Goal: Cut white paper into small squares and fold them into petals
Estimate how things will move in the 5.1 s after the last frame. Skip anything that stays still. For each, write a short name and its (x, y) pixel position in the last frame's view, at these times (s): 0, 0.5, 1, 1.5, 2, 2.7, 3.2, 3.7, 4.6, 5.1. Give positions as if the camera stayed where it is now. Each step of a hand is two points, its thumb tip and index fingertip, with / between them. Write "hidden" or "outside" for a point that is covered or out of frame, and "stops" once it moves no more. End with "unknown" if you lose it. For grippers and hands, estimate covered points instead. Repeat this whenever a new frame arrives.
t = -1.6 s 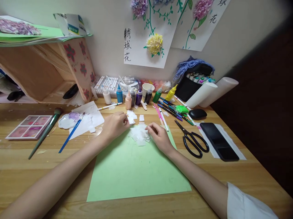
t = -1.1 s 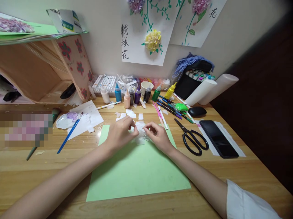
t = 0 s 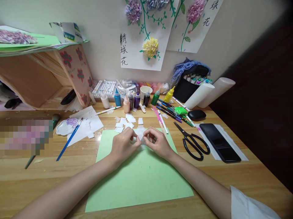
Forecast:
small white tissue paper square: (141, 140) (141, 140) (142, 140) (142, 139) (143, 138) (141, 135) (141, 133) (140, 133) (144, 135) (144, 136)
left hand: (136, 137)/(134, 139) (136, 137)/(134, 139) (135, 137)/(134, 139) (137, 136)/(136, 136) (142, 139)/(144, 136) (137, 134)/(138, 135) (135, 132)/(136, 131) (133, 131)/(132, 125) (142, 138)/(145, 135) (141, 137)/(145, 135)

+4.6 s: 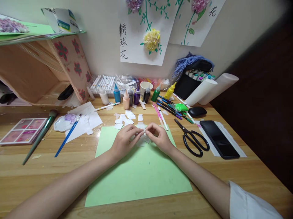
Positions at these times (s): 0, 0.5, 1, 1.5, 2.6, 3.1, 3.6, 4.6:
small white tissue paper square: (144, 131) (144, 132) (143, 133) (143, 133) (143, 134) (139, 129) (135, 130) (143, 132)
left hand: (141, 134)/(144, 131) (141, 134)/(145, 131) (141, 133)/(143, 133) (141, 133)/(143, 134) (140, 132)/(140, 134) (134, 127)/(134, 128) (131, 125)/(131, 126) (141, 133)/(141, 125)
right hand: (146, 131)/(145, 132) (145, 131)/(144, 133) (144, 132)/(145, 133) (145, 132)/(145, 133) (145, 133)/(146, 134) (149, 131)/(149, 131) (152, 130)/(153, 131) (146, 130)/(145, 132)

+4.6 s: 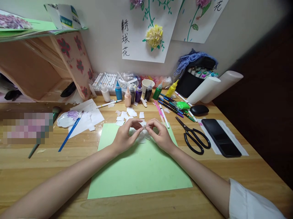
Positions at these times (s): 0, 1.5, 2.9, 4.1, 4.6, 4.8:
left hand: (142, 129)/(142, 122) (145, 129)/(143, 133) stops

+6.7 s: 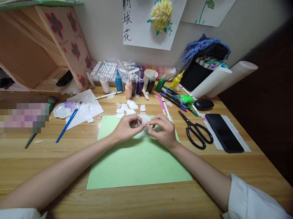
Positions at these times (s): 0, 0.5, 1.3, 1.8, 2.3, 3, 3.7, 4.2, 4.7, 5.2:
small white tissue paper square: hidden hidden (131, 113) (133, 113) (146, 122) (148, 122) (148, 124) stops
left hand: (146, 125)/(143, 126) (140, 121)/(139, 124) (127, 114)/(126, 116) (132, 111)/(131, 113) (148, 121)/(146, 124) (147, 122)/(146, 123) (146, 125)/(146, 124) stops
right hand: (148, 125)/(146, 126) (156, 118)/(157, 121) (151, 121)/(148, 125) (153, 118)/(151, 121) (148, 124)/(148, 124) (150, 122)/(151, 125) (149, 121)/(149, 127) (148, 124)/(148, 127) stops

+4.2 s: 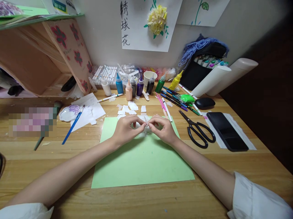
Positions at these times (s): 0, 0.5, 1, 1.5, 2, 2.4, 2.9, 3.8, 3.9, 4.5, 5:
small white tissue paper square: (147, 125) (147, 125) (147, 126) (147, 126) (147, 127) (147, 127) (147, 128) (155, 120) (151, 121) (148, 123) (148, 123)
left hand: (146, 124)/(146, 126) (146, 124)/(146, 126) (146, 125)/(145, 126) (146, 125)/(146, 126) (146, 125)/(145, 127) (145, 125)/(145, 126) (145, 126)/(144, 127) (138, 123)/(138, 121) (139, 123)/(140, 120) (144, 126)/(147, 123) (144, 127)/(147, 124)
right hand: (149, 124)/(148, 128) (149, 124)/(148, 128) (149, 125)/(148, 129) (149, 124)/(149, 128) (148, 125)/(149, 129) (147, 126)/(148, 130) (148, 126)/(151, 131) (159, 118)/(162, 125) (156, 119)/(159, 126) (149, 124)/(150, 129) (150, 123)/(150, 129)

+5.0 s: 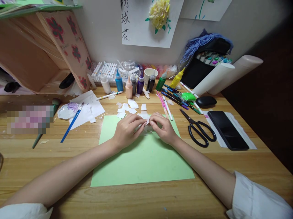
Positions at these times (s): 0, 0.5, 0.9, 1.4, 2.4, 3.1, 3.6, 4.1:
left hand: (144, 125)/(147, 122) (145, 126)/(146, 123) (145, 126)/(145, 125) stops

